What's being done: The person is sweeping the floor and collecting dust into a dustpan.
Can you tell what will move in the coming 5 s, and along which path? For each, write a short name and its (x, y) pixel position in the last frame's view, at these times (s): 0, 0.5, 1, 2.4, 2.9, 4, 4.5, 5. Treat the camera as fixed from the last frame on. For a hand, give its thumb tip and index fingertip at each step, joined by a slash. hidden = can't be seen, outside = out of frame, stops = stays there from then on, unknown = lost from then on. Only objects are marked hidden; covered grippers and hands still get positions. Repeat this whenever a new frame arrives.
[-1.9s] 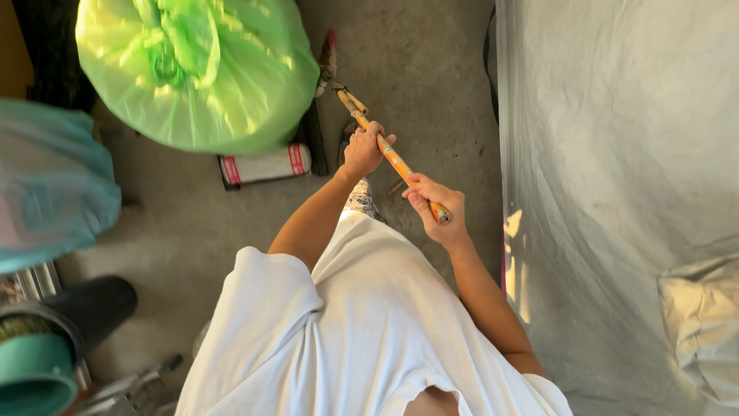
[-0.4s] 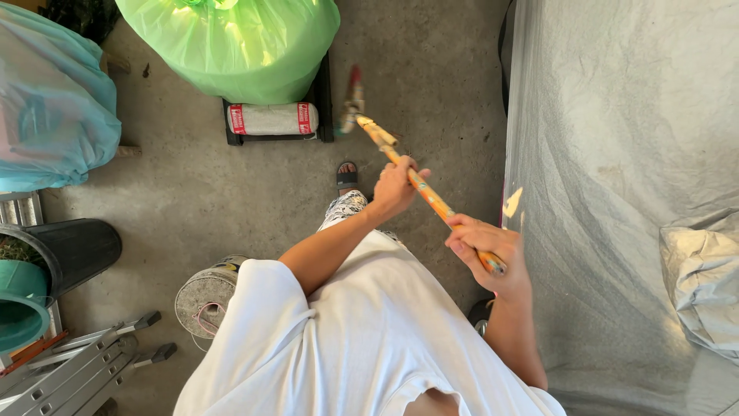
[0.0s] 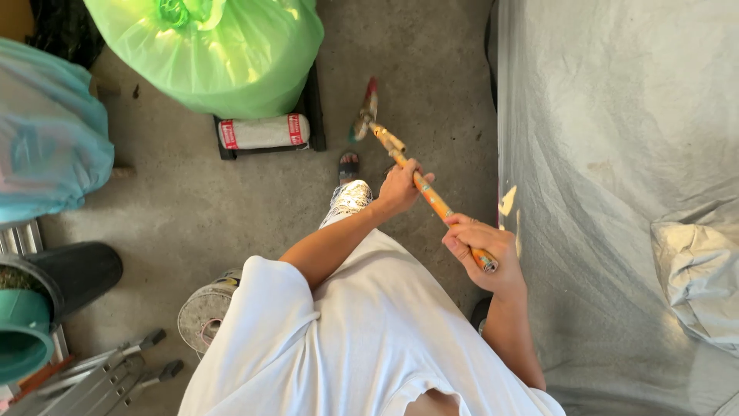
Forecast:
broom with orange handle and red-green bristles: (410, 171) (396, 24) outside (397, 182) (388, 176) (400, 195) (405, 126) outside
left hand: (433, 178)/(419, 172) (411, 59)/(403, 50) (387, 7)/(380, 1) (416, 187)/(404, 181) (408, 174)/(396, 172) (415, 195)/(404, 187) (428, 139)/(412, 133) (376, 40)/(376, 27)
right hand: (449, 236)/(451, 241) (419, 90)/(417, 91) outside (435, 236)/(437, 233) (432, 230)/(435, 228) (440, 227)/(441, 237) (422, 205)/(431, 211) (382, 22)/(388, 28)

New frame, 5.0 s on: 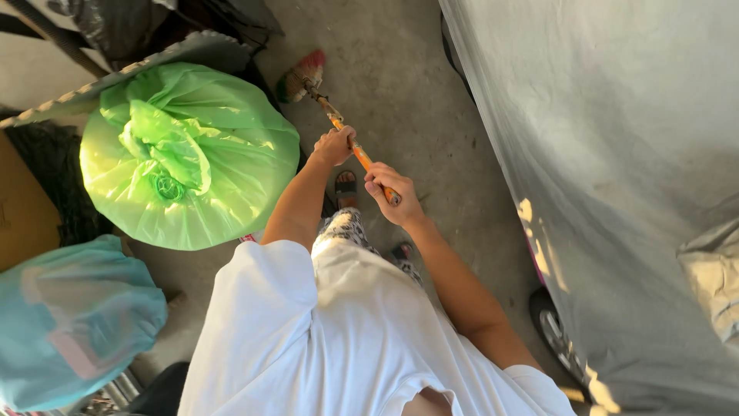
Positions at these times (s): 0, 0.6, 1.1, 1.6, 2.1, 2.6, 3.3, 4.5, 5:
broom with orange handle and red-green bristles: (346, 136) (420, 207) (341, 45) outside outside outside outside outside outside
left hand: (357, 148)/(352, 135) (436, 222)/(425, 213) (363, 76)/(354, 68) outside outside outside outside outside outside
right hand: (366, 185)/(373, 187) (441, 268)/(441, 268) (350, 84)/(356, 81) outside outside outside outside outside outside

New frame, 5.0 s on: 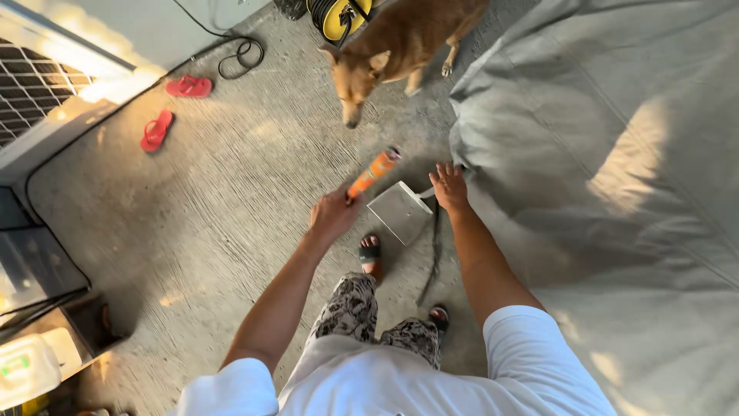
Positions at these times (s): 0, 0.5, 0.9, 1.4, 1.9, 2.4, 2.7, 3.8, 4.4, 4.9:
broom with orange handle and red-green bristles: (358, 187) (374, 186) (443, 284) outside outside outside outside outside outside outside
gray metal dustpan with long handle: (402, 211) (395, 208) (432, 279) (460, 406) outside (511, 412) (514, 392) (527, 382) stops
left hand: (363, 195)/(354, 190) (375, 193)/(369, 187) (446, 287)/(432, 283) outside outside outside outside outside outside outside
right hand: (438, 186)/(432, 171) (426, 204)/(428, 207) (447, 343)/(448, 345) outside outside outside outside/(539, 413) outside outside outside

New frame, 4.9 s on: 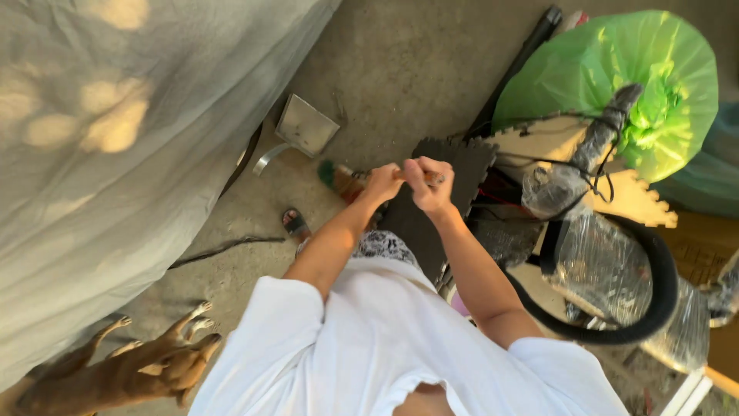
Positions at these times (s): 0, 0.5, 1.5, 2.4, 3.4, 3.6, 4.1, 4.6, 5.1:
broom with orange handle and red-green bristles: (395, 176) (444, 129) (441, 84) (478, 8) outside outside outside outside outside
left hand: (406, 172)/(399, 175) (451, 131)/(446, 133) (451, 103)/(436, 104) (484, 44)/(466, 51) outside (478, 1)/(470, 2) outside outside outside
right hand: (409, 161)/(412, 177) (459, 153)/(473, 171) (494, 94)/(497, 114) outside outside outside outside outside outside

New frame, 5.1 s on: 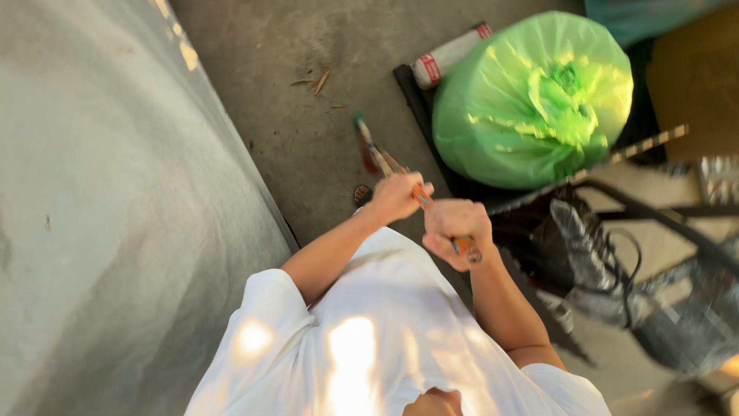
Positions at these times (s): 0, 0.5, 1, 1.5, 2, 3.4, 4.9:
broom with orange handle and red-green bristles: (411, 188) (440, 258) (357, 122) (342, 82) (312, 68) outside outside
left hand: (430, 188)/(415, 193) (426, 270)/(432, 266) (369, 145)/(366, 142) (354, 109)/(354, 108) (336, 97)/(330, 96) (337, 18)/(331, 17) outside
right hand: (425, 231)/(445, 242) (414, 254)/(425, 275) (308, 123)/(322, 137) (268, 78)/(283, 90) (228, 90)/(230, 86) (245, 13)/(267, 21) outside

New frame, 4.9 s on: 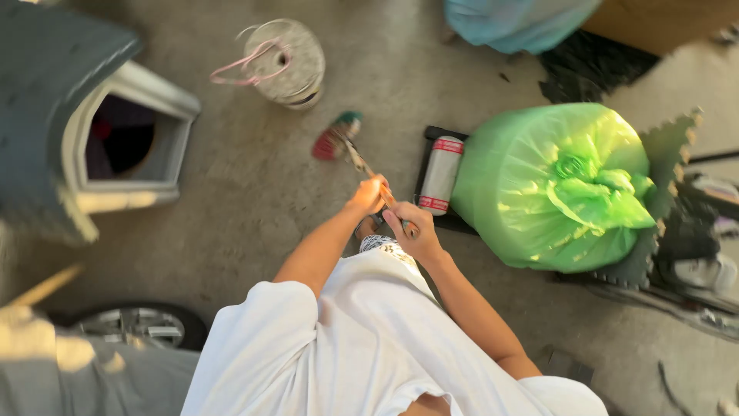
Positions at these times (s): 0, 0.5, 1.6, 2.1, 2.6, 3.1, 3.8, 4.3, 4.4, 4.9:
broom with orange handle and red-green bristles: (374, 183) (412, 147) (333, 233) (312, 241) (290, 297) (355, 288) (354, 297) (357, 241) (357, 245) (294, 272)
left hand: (390, 187)/(389, 181) (409, 177)/(407, 165) (315, 238)/(319, 238) (309, 240)/(312, 241) (279, 296)/(287, 295) (342, 294)/(345, 288) (331, 303)/(337, 300) (339, 242)/(346, 241) (345, 245)/(350, 247) (292, 277)/(295, 270)
right hand: (385, 214)/(391, 218) (423, 189)/(418, 193) (278, 263)/(277, 265) (260, 279)/(258, 281) (220, 343)/(217, 342) (302, 309)/(302, 315) (314, 330)/(315, 333) (318, 289)/(317, 291) (319, 279)/(317, 278) (234, 322)/(227, 324)

